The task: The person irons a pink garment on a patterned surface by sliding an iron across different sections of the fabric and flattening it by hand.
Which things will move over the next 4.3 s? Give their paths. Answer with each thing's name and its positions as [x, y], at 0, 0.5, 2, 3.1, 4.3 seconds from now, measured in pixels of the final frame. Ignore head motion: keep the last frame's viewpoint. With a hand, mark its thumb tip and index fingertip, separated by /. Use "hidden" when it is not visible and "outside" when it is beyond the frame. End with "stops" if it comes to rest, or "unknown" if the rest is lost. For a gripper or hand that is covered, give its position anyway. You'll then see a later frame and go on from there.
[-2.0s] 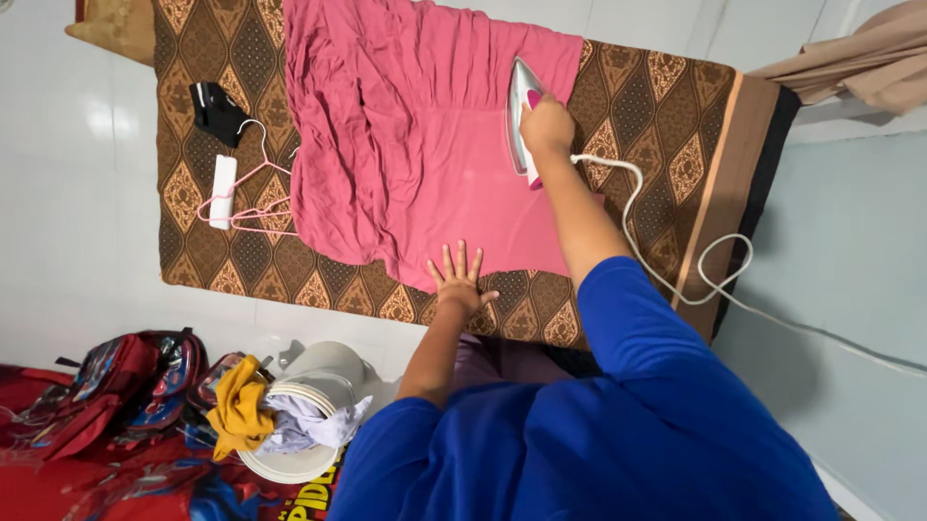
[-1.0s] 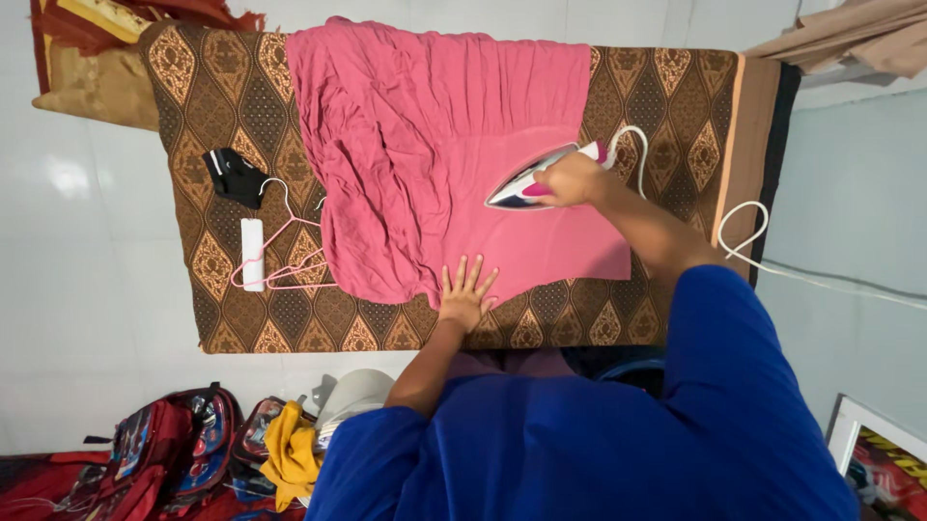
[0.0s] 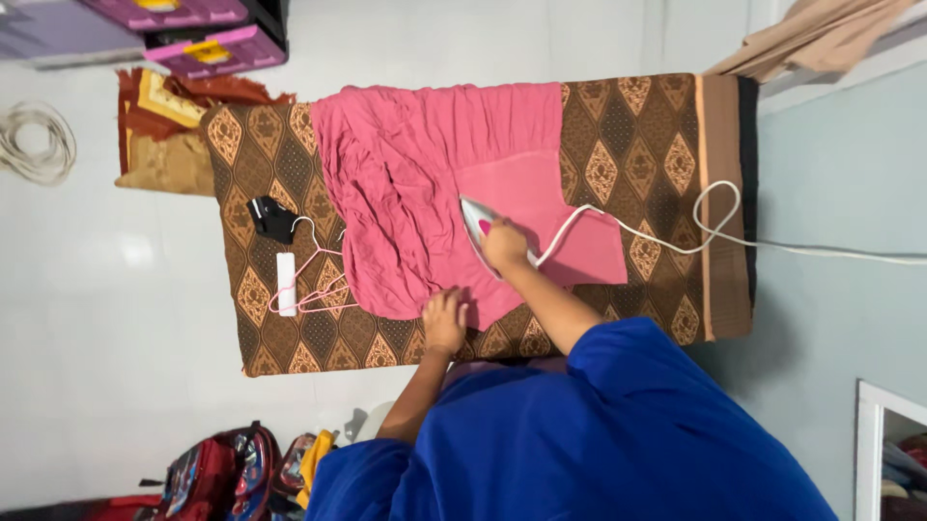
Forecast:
white and magenta clothes iron: [490, 233] [628, 292] [773, 339] stops
pink buttoned garment: [446, 195] [439, 199] [459, 177] [467, 267] [561, 295]
left hand: [464, 304]/[458, 287] [423, 286]/[427, 293] [432, 253]/[417, 215] [385, 338]/[423, 301] [541, 379]/[531, 347]
right hand: [480, 232]/[496, 225] [591, 257]/[596, 261] [655, 288]/[657, 286] [495, 338]/[497, 297] [828, 314]/[863, 300]

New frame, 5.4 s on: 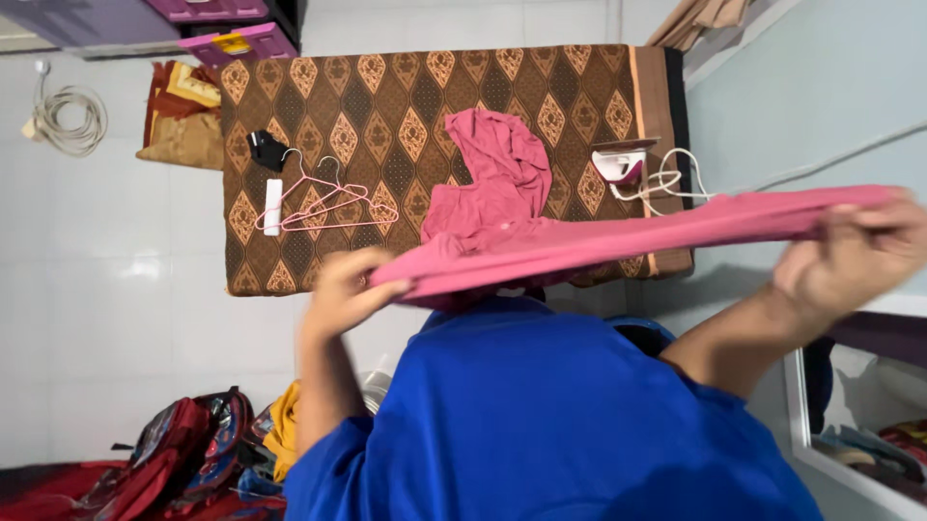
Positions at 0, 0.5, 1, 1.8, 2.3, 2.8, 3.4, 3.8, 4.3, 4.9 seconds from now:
pink buttoned garment: [514, 232] [481, 81] [319, 35] [424, 191] [414, 195] [408, 190] [402, 168] [396, 169] [401, 179] [404, 198]
left hand: [407, 287]/[399, 273] outside [187, 65]/[196, 54] [452, 265]/[436, 260] [439, 290]/[432, 298] [441, 284]/[421, 280] [492, 127]/[474, 121] [438, 92]/[427, 91] [440, 254]/[429, 261] [435, 320]/[429, 328]
right hand: [838, 206]/[863, 223] [817, 3]/outside [798, 41]/[819, 25] [574, 261]/[583, 258] [560, 280]/[568, 269] [561, 286]/[566, 275] [558, 292]/[563, 280] [555, 296]/[562, 283] [553, 287]/[562, 284] [564, 286]/[570, 283]

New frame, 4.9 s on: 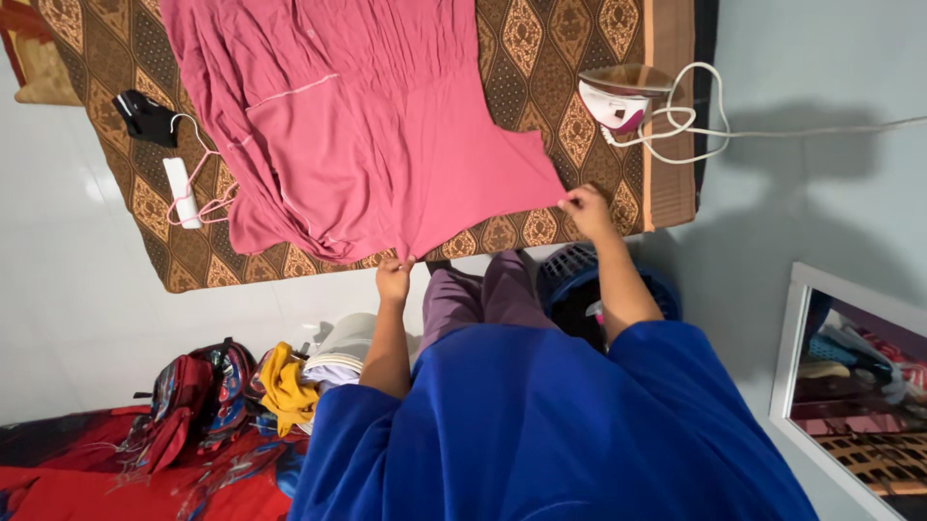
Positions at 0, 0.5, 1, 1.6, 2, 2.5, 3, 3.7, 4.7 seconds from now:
white and magenta clothes iron: [623, 98] [623, 98] [623, 98] [635, 93] [564, 145] [554, 172] [549, 98] [544, 202] [495, 115]
pink buttoned garment: [355, 113] [359, 105] [350, 85] [352, 88] [354, 108] [354, 110] [362, 116] [364, 125] [379, 129]
left hand: [416, 254]/[410, 262] [449, 182]/[444, 167] [540, 124]/[541, 116] [467, 186]/[444, 182] [446, 219]/[426, 231] [430, 229]/[420, 223] [435, 232]/[422, 228] [429, 230]/[418, 226] [455, 246]/[439, 249]
right hand: [556, 201]/[563, 196] [548, 207]/[559, 200] [565, 195]/[573, 197] [610, 127]/[640, 114] [554, 150]/[573, 153] [543, 172]/[564, 177] [546, 88]/[571, 95] [533, 202]/[556, 201] [489, 114]/[513, 108]

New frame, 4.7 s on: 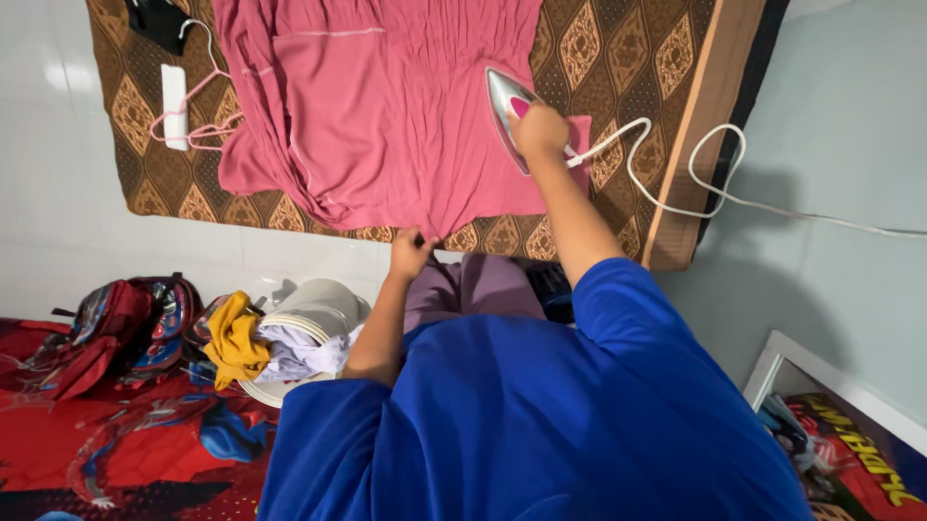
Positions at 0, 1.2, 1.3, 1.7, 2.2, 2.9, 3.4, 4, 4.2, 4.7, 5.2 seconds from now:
white and magenta clothes iron: [519, 119] [589, 189] [581, 198] [551, 205] [486, 218] [505, 220] [502, 223] [475, 223] [464, 218] [481, 239] [471, 239]
pink buttoned garment: [391, 95] [404, 132] [404, 135] [403, 146] [391, 152] [393, 150] stops
left hand: [438, 236]/[421, 236] [457, 241]/[449, 237] [452, 240]/[446, 239] [429, 251]/[419, 245] [426, 256]/[415, 251] [380, 244]/[375, 255] [435, 226]/[426, 235] [407, 223]/[390, 220] [430, 255]/[408, 244] [407, 252]/[405, 251] [408, 243]/[408, 245]
right hand: [509, 113]/[533, 113] [570, 198]/[594, 190] [565, 213]/[588, 203] [533, 224]/[553, 212] [467, 238]/[485, 226] [484, 240]/[504, 229] [479, 240]/[500, 230] [458, 241]/[475, 231] [441, 232]/[459, 225] [457, 253]/[477, 248] [449, 252]/[467, 244]

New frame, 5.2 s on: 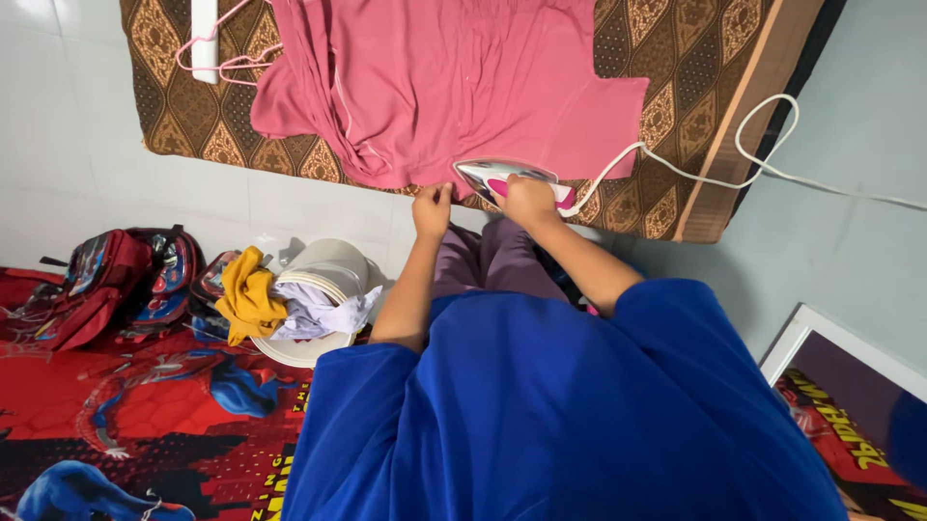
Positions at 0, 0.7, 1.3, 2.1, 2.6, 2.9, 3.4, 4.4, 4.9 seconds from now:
white and magenta clothes iron: [511, 187] [515, 203] [497, 194] [467, 159] [488, 196] [571, 148] [627, 67] [599, 139] [584, 151]
pink buttoned garment: [442, 81] [441, 88] [430, 94] [444, 92] [440, 74] [444, 53] [444, 53] [423, 7] [428, 15]
left hand: [449, 184]/[447, 187] [446, 182]/[441, 188] [431, 187]/[433, 193] [427, 187]/[428, 195] [425, 183]/[423, 188] [507, 171]/[501, 163] [542, 187]/[527, 155] outside outside
right hand: [494, 196]/[513, 188] [495, 211]/[515, 206] [473, 200]/[495, 193] [446, 165]/[468, 161] [467, 203]/[487, 191] [561, 149]/[583, 146] [629, 57]/[652, 64] [594, 123]/[618, 128] [573, 135]/[596, 140]

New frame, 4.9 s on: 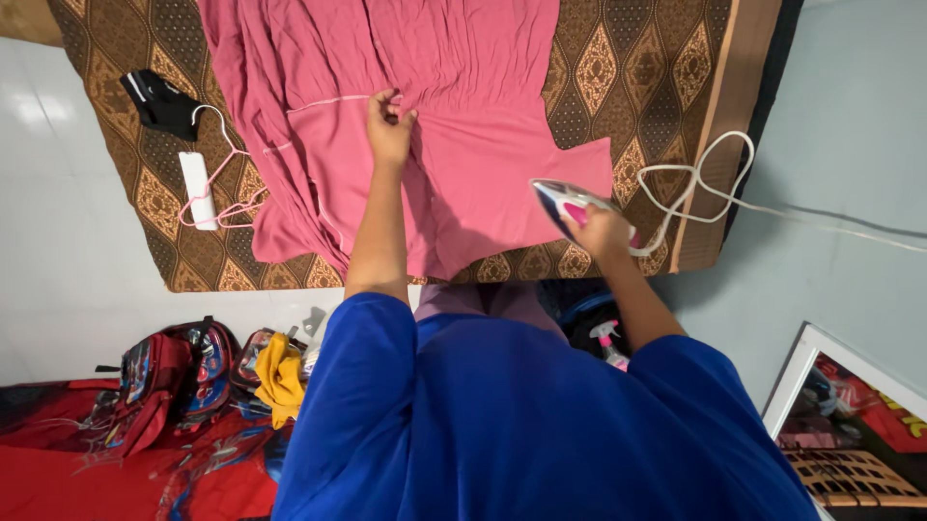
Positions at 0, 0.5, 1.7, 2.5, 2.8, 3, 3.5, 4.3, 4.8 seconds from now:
white and magenta clothes iron: [578, 216] [523, 147] [520, 192] stops
left hand: [414, 112]/[393, 92] [438, 172]/[423, 174] [448, 201]/[442, 202] [451, 211]/[434, 215] [439, 213]/[436, 207] [435, 211]/[433, 207] [445, 209]/[440, 200] [444, 215]/[436, 219] [442, 211]/[437, 218]
right hand: [564, 216]/[588, 215] [509, 148]/[533, 140] [431, 115]/[424, 113] [440, 96]/[425, 96] [447, 92]/[431, 93] [459, 100]/[446, 92] [436, 93]/[434, 91] [413, 93]/[403, 95] [457, 146]/[458, 130]

